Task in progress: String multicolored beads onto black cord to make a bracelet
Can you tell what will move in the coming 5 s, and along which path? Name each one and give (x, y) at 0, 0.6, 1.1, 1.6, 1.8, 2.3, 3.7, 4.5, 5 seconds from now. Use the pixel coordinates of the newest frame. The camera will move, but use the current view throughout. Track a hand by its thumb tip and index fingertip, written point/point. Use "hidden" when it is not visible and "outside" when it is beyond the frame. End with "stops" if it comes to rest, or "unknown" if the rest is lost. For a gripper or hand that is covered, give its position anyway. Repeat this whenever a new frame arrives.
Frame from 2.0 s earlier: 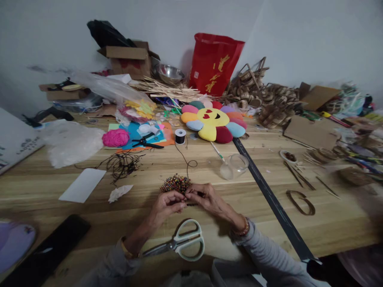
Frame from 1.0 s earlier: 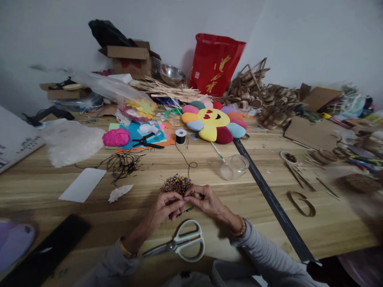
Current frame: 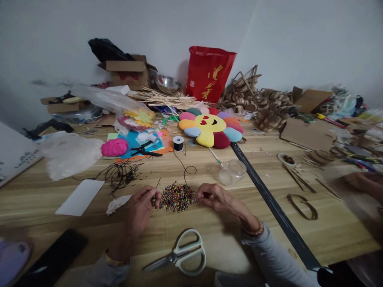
black cord strung with multicolored beads: (177, 204) (177, 200) (180, 218) (176, 219) (176, 217) (175, 218) (177, 218) (178, 221) (180, 223)
left hand: (158, 191)/(157, 196) (161, 188)/(160, 190) (192, 208)/(188, 213) (188, 205)/(185, 211) (186, 203)/(184, 210) (184, 200)/(183, 206) (184, 202)/(182, 208) (184, 203)/(182, 206) (187, 205)/(185, 209)
right hand: (201, 200)/(200, 201) (197, 198)/(198, 201) (188, 207)/(189, 209) (199, 195)/(195, 197) (197, 194)/(193, 190) (184, 203)/(186, 203) (185, 205)/(189, 203) (187, 206)/(190, 206) (192, 207)/(193, 206)

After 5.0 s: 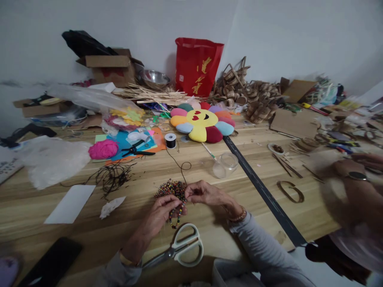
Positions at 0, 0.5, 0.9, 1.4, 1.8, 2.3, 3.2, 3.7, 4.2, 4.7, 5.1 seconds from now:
black cord strung with multicolored beads: (176, 220) (175, 220) (175, 217) (174, 212) (176, 216) (177, 219) (171, 219) (172, 216) (173, 217) (176, 221) (178, 217)
left hand: (181, 202)/(180, 206) (185, 203)/(184, 209) (183, 201)/(181, 205) (175, 193)/(172, 197) (180, 201)/(179, 206) (184, 203)/(181, 207) (183, 207)/(179, 211) (182, 204)/(178, 207) (183, 203)/(180, 207) (188, 209)/(185, 210) (189, 207)/(184, 209)
right hand: (187, 203)/(188, 202) (187, 205)/(186, 207) (189, 203)/(188, 203) (188, 204)/(188, 203) (187, 204)/(187, 204) (186, 205)/(185, 205) (191, 191)/(191, 193) (182, 204)/(181, 204) (186, 200)/(185, 202) (183, 204)/(183, 206) (182, 201)/(182, 203)

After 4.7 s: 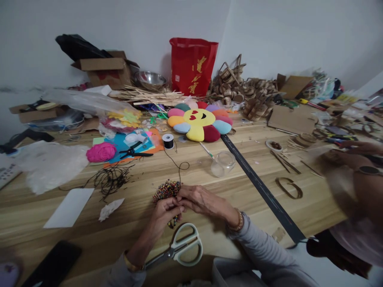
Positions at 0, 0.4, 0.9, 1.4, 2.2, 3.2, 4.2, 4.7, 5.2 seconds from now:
black cord strung with multicolored beads: (174, 221) (176, 217) (178, 209) (175, 209) (175, 212) (186, 208) (185, 203) (186, 205) (184, 213)
left hand: (186, 209)/(183, 210) (186, 206)/(182, 209) (183, 201)/(180, 208) (178, 198)/(178, 202) (181, 204)/(177, 206) (180, 207)/(184, 211) (180, 206)/(184, 212) (179, 202)/(178, 207) (181, 206)/(180, 210)
right hand: (180, 204)/(180, 206) (179, 201)/(179, 203) (183, 196)/(182, 194) (181, 201)/(181, 203) (180, 211)/(179, 212) (185, 205)/(180, 205) (185, 200)/(186, 201) (184, 197)/(185, 198) (182, 204)/(180, 208)

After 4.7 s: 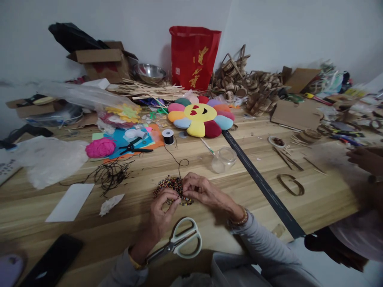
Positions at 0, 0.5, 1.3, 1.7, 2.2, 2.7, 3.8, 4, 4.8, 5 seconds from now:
black cord strung with multicolored beads: (186, 202) (184, 209) (181, 207) (182, 205) (182, 206) (180, 204) (181, 202) (180, 203) stops
right hand: (184, 194)/(184, 195) (181, 201)/(180, 204) (181, 201)/(180, 204) (178, 198)/(181, 200) (179, 201)/(180, 200) (178, 200)/(180, 199) (179, 198)/(181, 198) (178, 197)/(181, 198) (179, 198)/(180, 201) (180, 200)/(181, 202)

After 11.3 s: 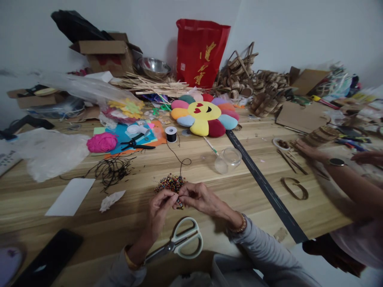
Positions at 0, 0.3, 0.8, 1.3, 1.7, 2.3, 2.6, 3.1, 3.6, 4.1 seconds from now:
black cord strung with multicolored beads: (178, 204) (176, 203) (176, 200) (179, 202) (182, 205) (182, 210) (182, 212) (181, 208) (180, 212) (178, 214)
left hand: (177, 197)/(177, 200) (172, 194)/(174, 198) (174, 193)/(174, 197) (176, 196)/(174, 199) (182, 201)/(177, 201) (181, 204)/(177, 204) (183, 203)/(178, 205) (182, 200)/(182, 199) (182, 203)/(181, 205) (179, 205)/(179, 208)
right hand: (179, 200)/(179, 200) (178, 202)/(182, 205) (185, 197)/(186, 201) (185, 199)/(186, 202) (187, 185)/(186, 193) (185, 186)/(186, 199) (185, 184)/(188, 197) (188, 183)/(187, 195) (187, 183)/(185, 194) (186, 186)/(186, 197)

